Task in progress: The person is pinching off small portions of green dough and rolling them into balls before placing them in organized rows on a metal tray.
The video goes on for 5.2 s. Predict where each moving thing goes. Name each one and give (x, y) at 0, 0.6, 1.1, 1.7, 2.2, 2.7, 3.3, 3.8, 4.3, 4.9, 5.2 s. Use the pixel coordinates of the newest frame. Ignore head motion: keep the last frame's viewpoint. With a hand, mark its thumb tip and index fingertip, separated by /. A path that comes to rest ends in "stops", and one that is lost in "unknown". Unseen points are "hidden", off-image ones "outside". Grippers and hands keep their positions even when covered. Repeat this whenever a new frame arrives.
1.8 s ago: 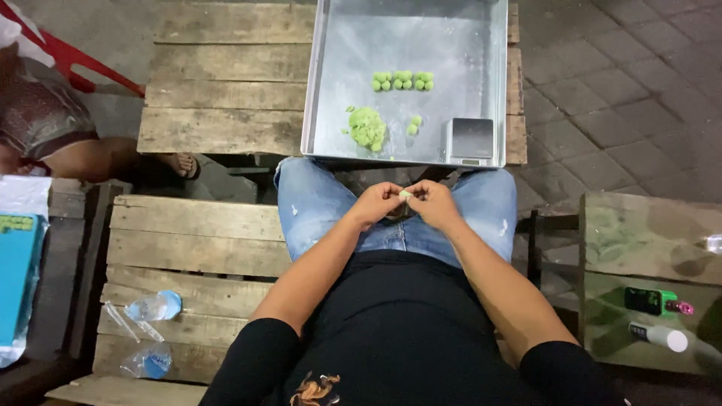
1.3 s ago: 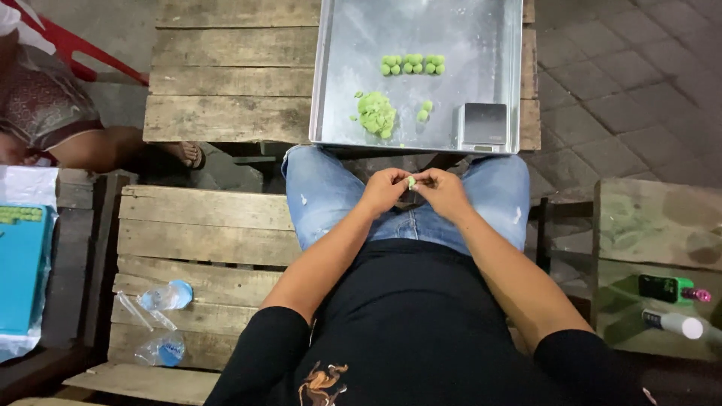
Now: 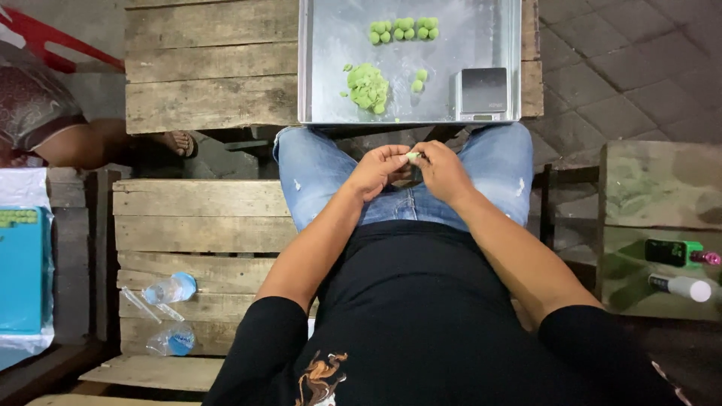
left hand: (406, 157)/(407, 153) (404, 159)/(405, 155) (429, 281)/(494, 286) (406, 165)/(408, 157) (402, 161)/(404, 158) (408, 161)/(404, 160) (408, 164)/(408, 158) (404, 161)/(406, 158) (407, 159)/(407, 152) (403, 160)/(405, 156) (401, 157)/(404, 161)

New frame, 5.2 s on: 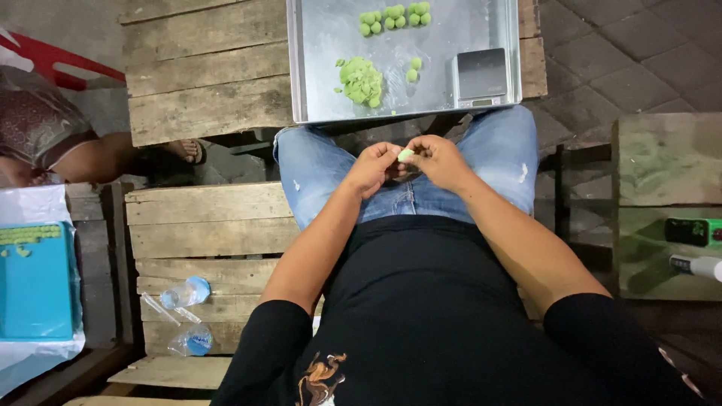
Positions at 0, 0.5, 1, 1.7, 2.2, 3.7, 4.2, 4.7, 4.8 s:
right hand: (405, 156)/(406, 149) (407, 155)/(411, 151) (410, 153)/(409, 153) (413, 153)/(416, 144) (404, 160)/(401, 147) (409, 155)/(413, 144) (401, 154)/(393, 134) (407, 156)/(412, 140) (409, 157)/(413, 143)

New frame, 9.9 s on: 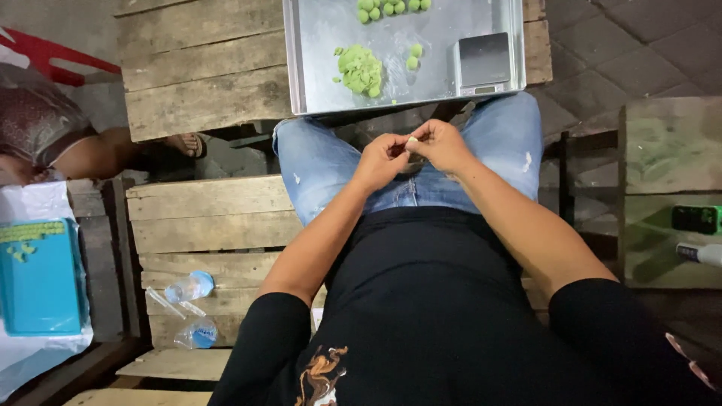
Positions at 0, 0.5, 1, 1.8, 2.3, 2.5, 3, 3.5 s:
small piece of green dough: (411, 142) (403, 145) (399, 141) (383, 162) (386, 157) (384, 164) (390, 176) (387, 168)
left hand: (405, 154)/(406, 140) (402, 152)/(405, 137) (397, 145)/(397, 136) (357, 120)/(401, 105) (360, 123)/(414, 109) (349, 120)/(414, 107) (362, 128)/(420, 121) (354, 124)/(417, 114)
right hand: (406, 148)/(410, 139) (406, 149)/(408, 132) (404, 149)/(400, 145) (387, 160)/(387, 153) (385, 170)/(382, 163) (404, 154)/(401, 147) (388, 183)/(385, 172) (393, 177)/(392, 165)

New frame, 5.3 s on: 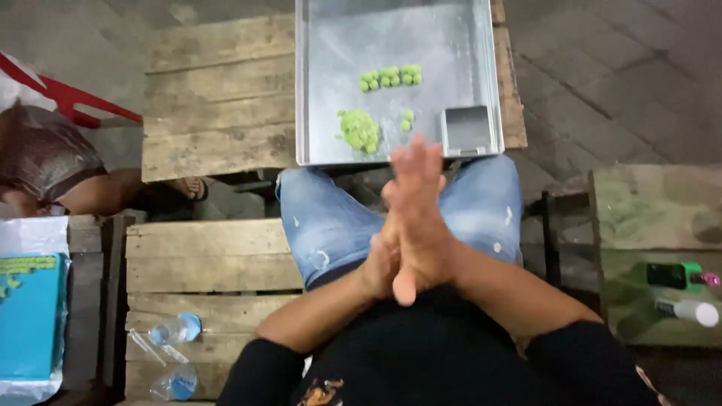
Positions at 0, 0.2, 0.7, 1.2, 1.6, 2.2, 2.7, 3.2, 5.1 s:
small piece of green dough: hidden hidden hidden hidden (407, 240) (432, 248) (452, 255) (414, 228) (414, 251)
left hand: (415, 241)/(407, 171) (350, 236)/(372, 159) (404, 203)/(409, 180) (416, 304)/(425, 186) (384, 301)/(390, 184) (381, 281)/(377, 171) (430, 321)/(448, 212) (386, 319)/(395, 203) (386, 296)/(400, 185)
right hand: (396, 288)/(396, 186) (387, 318)/(379, 216) (397, 322)/(389, 216) (468, 312)/(465, 190) (434, 301)/(419, 180) (427, 370)/(385, 271) (456, 381)/(430, 286) (426, 357)/(406, 250) (447, 311)/(438, 179)

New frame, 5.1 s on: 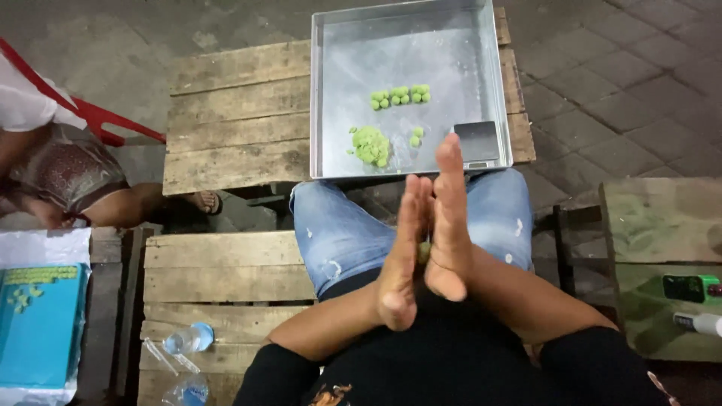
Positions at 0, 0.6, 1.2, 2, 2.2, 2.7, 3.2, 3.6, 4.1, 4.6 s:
small piece of green dough: (423, 253) hidden hidden (423, 253) (424, 261) (423, 241) (421, 241) (420, 241) (419, 241) (403, 229)
left hand: (397, 295)/(410, 191) (385, 258)/(400, 174) (390, 293)/(392, 178) (395, 293)/(400, 179) (402, 286)/(405, 176) (394, 286)/(399, 177) (384, 265)/(377, 157) (371, 258)/(379, 155) (381, 258)/(395, 159) (359, 287)/(369, 170)
right hand: (456, 312)/(446, 183) (414, 342)/(397, 247) (430, 319)/(417, 203) (409, 323)/(415, 212) (445, 342)/(425, 220) (467, 279)/(447, 162) (412, 281)/(405, 181) (416, 292)/(417, 188) (433, 296)/(428, 177) (427, 296)/(415, 158)

